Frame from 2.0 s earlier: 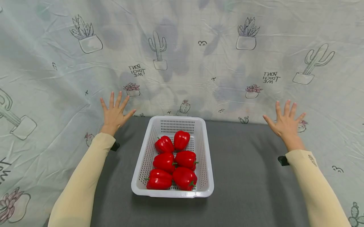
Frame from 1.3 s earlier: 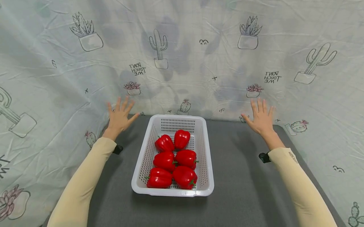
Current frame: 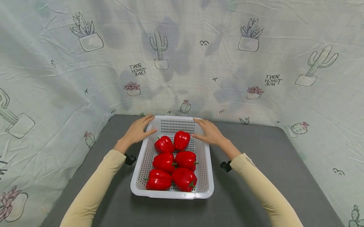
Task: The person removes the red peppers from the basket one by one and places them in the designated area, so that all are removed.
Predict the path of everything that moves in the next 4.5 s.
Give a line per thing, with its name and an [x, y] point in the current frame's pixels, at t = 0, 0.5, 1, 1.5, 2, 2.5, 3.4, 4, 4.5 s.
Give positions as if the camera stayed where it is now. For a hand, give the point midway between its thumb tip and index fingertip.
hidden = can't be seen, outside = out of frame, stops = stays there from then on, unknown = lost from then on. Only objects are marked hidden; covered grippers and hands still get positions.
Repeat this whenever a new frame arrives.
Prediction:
red bell pepper: [181, 140] [181, 140] [181, 140] [180, 140] [180, 139] [182, 138] [193, 126] [205, 120] [217, 123]
right hand: [191, 128] [182, 133] [179, 136] [176, 139] [176, 140] [178, 138] [190, 124] [203, 120] [215, 122]

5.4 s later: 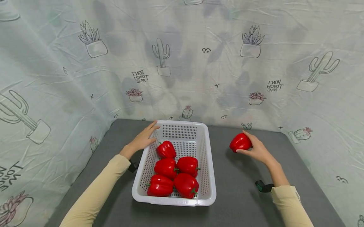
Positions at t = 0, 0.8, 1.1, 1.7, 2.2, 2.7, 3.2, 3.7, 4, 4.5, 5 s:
red bell pepper: [241, 143] [255, 152] stops
right hand: [240, 142] [255, 152] [257, 151] [256, 150] [258, 146] [254, 137] [240, 133] [222, 130] [213, 132] [204, 135] [194, 143]

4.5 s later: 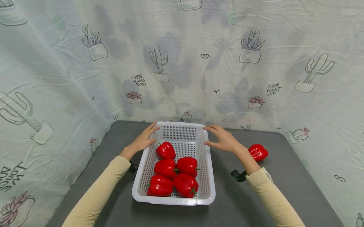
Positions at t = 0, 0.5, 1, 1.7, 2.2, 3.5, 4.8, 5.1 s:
red bell pepper: [187, 166] [187, 166] [187, 166] [187, 166] [185, 166] [185, 163] [196, 150] [201, 146]
right hand: [202, 137] [192, 145] [184, 153] [179, 161] [179, 165] [181, 163] [194, 149] [200, 145]

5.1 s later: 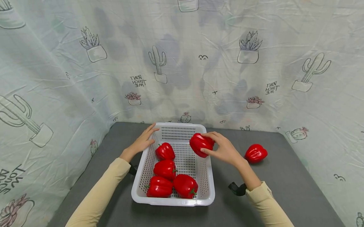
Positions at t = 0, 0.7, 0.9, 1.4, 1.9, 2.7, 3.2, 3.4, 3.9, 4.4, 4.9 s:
red bell pepper: [201, 145] [217, 140] [220, 140] [227, 144] [232, 146] [236, 151] stops
right hand: [200, 144] [216, 139] [219, 140] [226, 143] [230, 146] [234, 149] [236, 151] [236, 151] [236, 150] [231, 146] [218, 139]

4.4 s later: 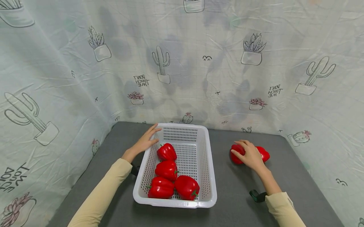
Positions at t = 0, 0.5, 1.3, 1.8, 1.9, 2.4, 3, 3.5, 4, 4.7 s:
right hand: [233, 148] [220, 141] [195, 144] [184, 146] [183, 146] [174, 141] [168, 143] [165, 146] [162, 149] [163, 149]

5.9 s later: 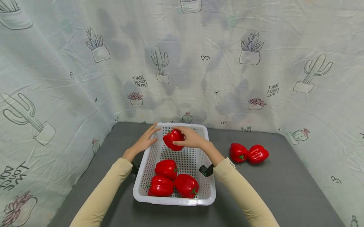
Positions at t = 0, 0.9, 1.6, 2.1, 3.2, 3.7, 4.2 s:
red bell pepper: [174, 139] [188, 137] [206, 133] [218, 136] [221, 149] [222, 152] [222, 153]
right hand: [171, 136] [188, 134] [206, 130] [217, 133] [221, 145] stops

